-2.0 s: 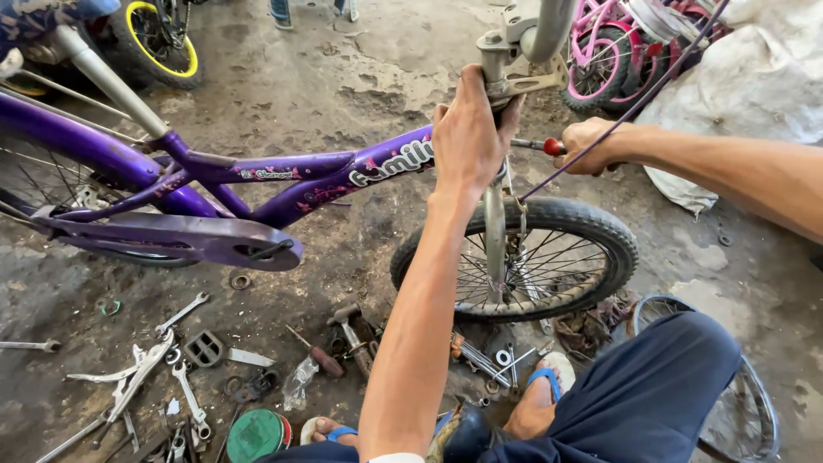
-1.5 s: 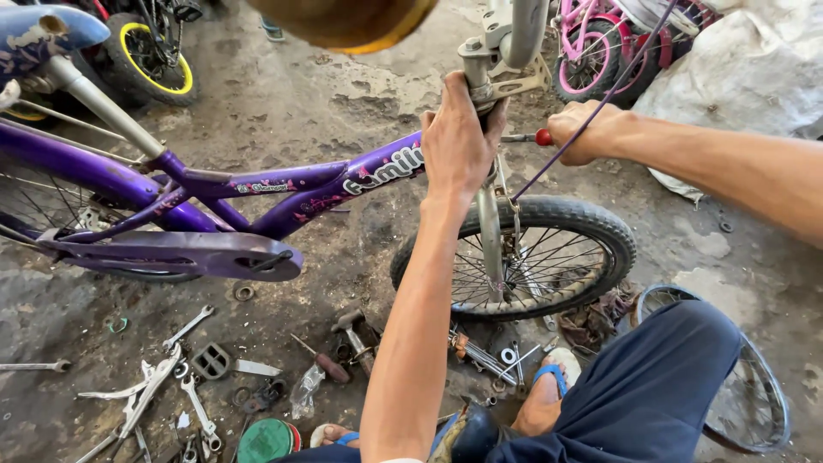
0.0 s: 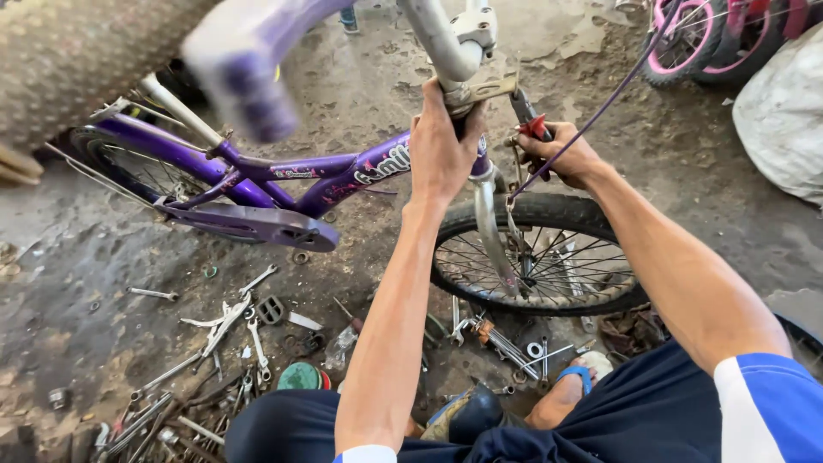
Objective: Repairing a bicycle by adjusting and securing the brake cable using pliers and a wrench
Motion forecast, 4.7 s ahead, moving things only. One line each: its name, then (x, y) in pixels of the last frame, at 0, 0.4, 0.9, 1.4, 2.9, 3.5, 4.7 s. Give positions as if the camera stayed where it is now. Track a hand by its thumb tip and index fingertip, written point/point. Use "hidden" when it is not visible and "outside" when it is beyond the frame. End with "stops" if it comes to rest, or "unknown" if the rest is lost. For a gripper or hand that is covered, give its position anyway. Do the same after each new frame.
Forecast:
red-handled pliers: (531, 121) (531, 122) (531, 127) (556, 147) (573, 157) (564, 144) (556, 147)
purple bicycle: (360, 170) (369, 168) (376, 164) (373, 171) (370, 169) (370, 171) (369, 179)
purple brake cable: (620, 90) (620, 90) (620, 90) (620, 90) (620, 90) (620, 90) (662, 92)
left hand: (483, 109)/(450, 86) (489, 111)/(454, 91) (520, 163)/(508, 125) (520, 166)/(508, 157) (514, 178)/(509, 154) (518, 179)/(510, 153) (519, 189)/(492, 144)
right hand: (518, 144)/(518, 143) (518, 141)/(516, 137) (516, 148)/(524, 145) (541, 165)/(553, 143) (581, 172)/(590, 165) (591, 141)/(571, 116) (579, 151)/(578, 137)

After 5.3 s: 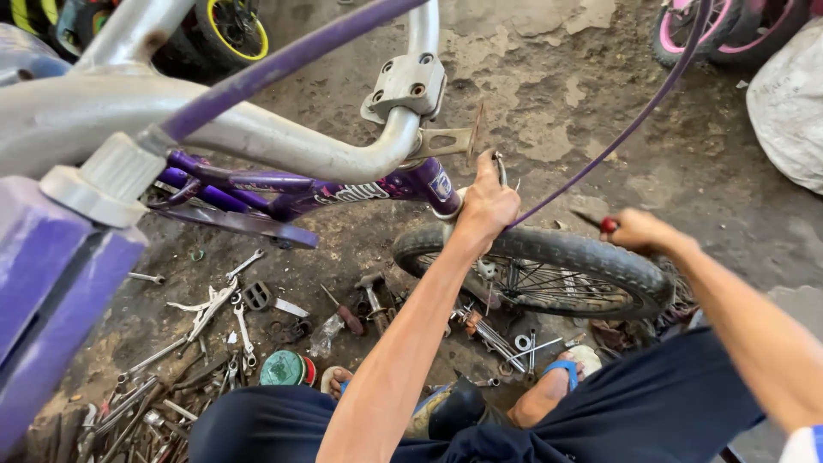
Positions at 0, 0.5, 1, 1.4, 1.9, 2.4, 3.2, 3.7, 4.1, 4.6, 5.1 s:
purple bicycle: (345, 192) (341, 198) (338, 196) (343, 190) (332, 179) (352, 183) (379, 166) (378, 178) (375, 176) (362, 176) (349, 176)
purple brake cable: (669, 84) (669, 84) (669, 84) (669, 84) (669, 84) (669, 84) (601, 152) (561, 187) (585, 164) (581, 202) (688, 185)
left hand: (507, 196)/(495, 149) (506, 194)/(491, 159) (502, 192)/(472, 154) (511, 190)/(464, 140) (526, 163)/(509, 142) (531, 188)/(514, 135) (516, 215)/(523, 207) (499, 245)/(525, 245) (521, 242)/(537, 233) (519, 246)/(525, 240) (512, 247)/(515, 246)
right hand: (605, 238)/(614, 242) (522, 161)/(510, 146) (488, 155)/(474, 149) (499, 121)/(493, 104) (592, 209)/(577, 196) (595, 246)/(582, 229) (591, 275)/(578, 266) (593, 286)/(581, 279) (590, 285)/(580, 280) (574, 283)/(574, 262) (536, 238)/(535, 223)

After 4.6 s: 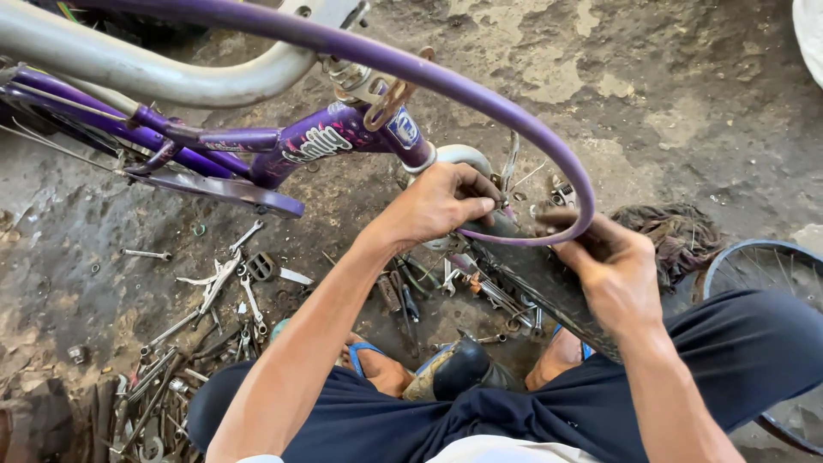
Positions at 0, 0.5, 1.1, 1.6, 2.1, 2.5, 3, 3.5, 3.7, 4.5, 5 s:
purple brake cable: (559, 154) (672, 126) (679, 127) (675, 124) (653, 118) (600, 138) (621, 134) (620, 135) (618, 136) (640, 139) (663, 141)
left hand: (491, 207)/(499, 200) (483, 209)/(487, 207) stops
right hand: (548, 244)/(548, 221) (509, 197)/(509, 181) (498, 198)/(490, 179) (493, 206)/(490, 200) (507, 195)/(506, 175) (504, 195)/(505, 180) (502, 195)/(503, 181) (498, 197)/(501, 181) stops

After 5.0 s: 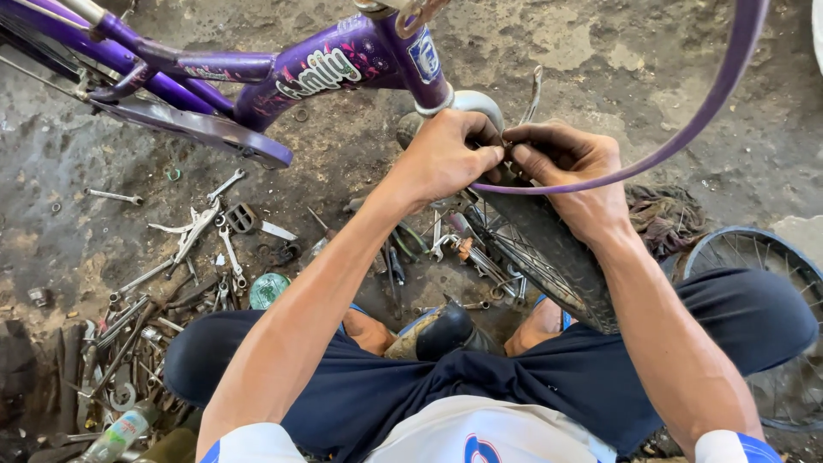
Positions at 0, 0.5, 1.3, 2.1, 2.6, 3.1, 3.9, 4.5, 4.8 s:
purple brake cable: (720, 90) (721, 91) (723, 91) (710, 91) (724, 91) (726, 90) (688, 68) (737, 43) (729, 44)
left hand: (499, 158)/(504, 160) (500, 157)/(503, 160) (499, 157)/(504, 161) (499, 158)/(505, 159) (500, 158)/(507, 157) (505, 158)/(508, 157) (475, 157)/(497, 154) (470, 160)/(489, 141) (465, 143)/(472, 145)
right hand: (519, 151)/(517, 133) (526, 142)/(523, 127) (515, 154)/(521, 132) (511, 156)/(516, 136) (509, 146)/(510, 133) (507, 143)/(510, 135) (497, 157)/(505, 141) (501, 151)/(504, 142) (465, 147)/(467, 114)

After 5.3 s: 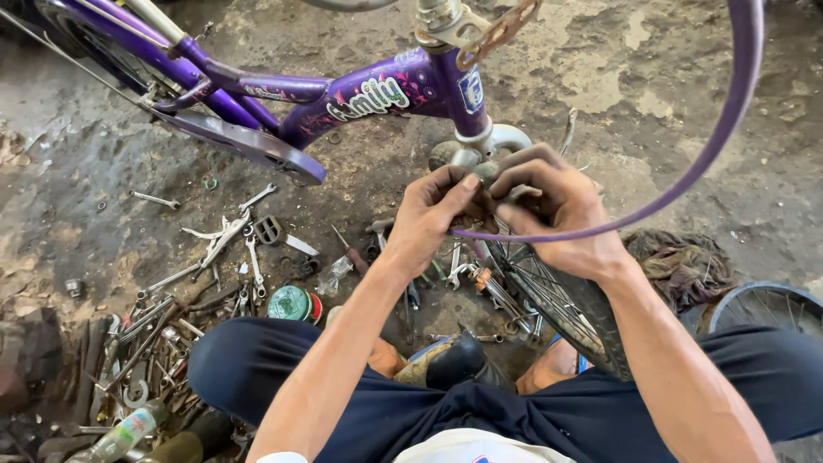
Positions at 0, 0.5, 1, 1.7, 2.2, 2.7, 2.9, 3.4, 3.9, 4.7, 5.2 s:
purple bicycle: (363, 95) (357, 102) (349, 105) (332, 120) (338, 116) (338, 130) (340, 128) (347, 128) (350, 126) (346, 126) (342, 126)
purple brake cable: (739, 96) (761, 113) (705, 148) (646, 161) (679, 122) (568, 227) (572, 223) (532, 232) (425, 313) (372, 349) (331, 353)
left hand: (479, 180)/(483, 187) (457, 181)/(465, 189) (444, 187)/(451, 187) (418, 192)/(425, 191) (422, 190)/(429, 189) (460, 198)/(458, 198) (465, 197)/(467, 188) (506, 174)/(509, 164) (514, 185)/(520, 185) (512, 188)/(513, 187) (508, 184)/(507, 184)
right hand: (498, 206)/(497, 186) (487, 226)/(481, 215) (474, 219)/(476, 218) (479, 167)/(485, 165) (463, 178)/(465, 173) (498, 168)/(497, 165) (504, 158)/(503, 155) (524, 161)/(524, 158) (550, 174)/(553, 189) (550, 185)/(541, 177) (564, 167)/(567, 166)

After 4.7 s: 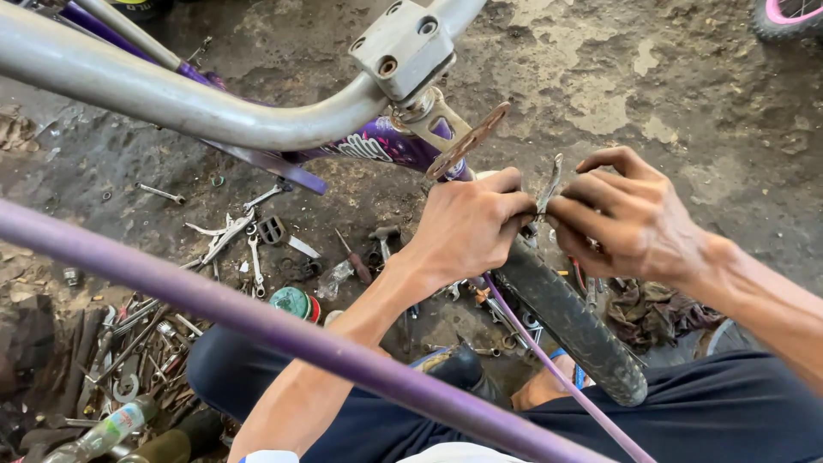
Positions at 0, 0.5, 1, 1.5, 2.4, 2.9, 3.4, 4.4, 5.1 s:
purple bicycle: (360, 145) (356, 145) (355, 144) (358, 144) (363, 146) (364, 146) (351, 138) (360, 138) (377, 133)
purple brake cable: (373, 370) (331, 372) (332, 363) (256, 398) (205, 400) (215, 389) (433, 254) (418, 262) (449, 218)
left hand: (524, 217)/(524, 216) (520, 212)/(518, 212) (522, 214)/(518, 216) (524, 216)/(518, 217) (522, 214)/(524, 210) (521, 208)/(520, 205) (517, 201)/(525, 192) (511, 187)/(511, 178) (518, 190)/(518, 167)
right hand: (561, 216)/(553, 207) (577, 198)/(580, 197) (557, 201)/(542, 204) (557, 219)/(555, 213) (557, 212)/(552, 202) (552, 212)/(544, 200) (534, 195)/(538, 190) (528, 203)/(544, 196) (530, 202)/(538, 194)

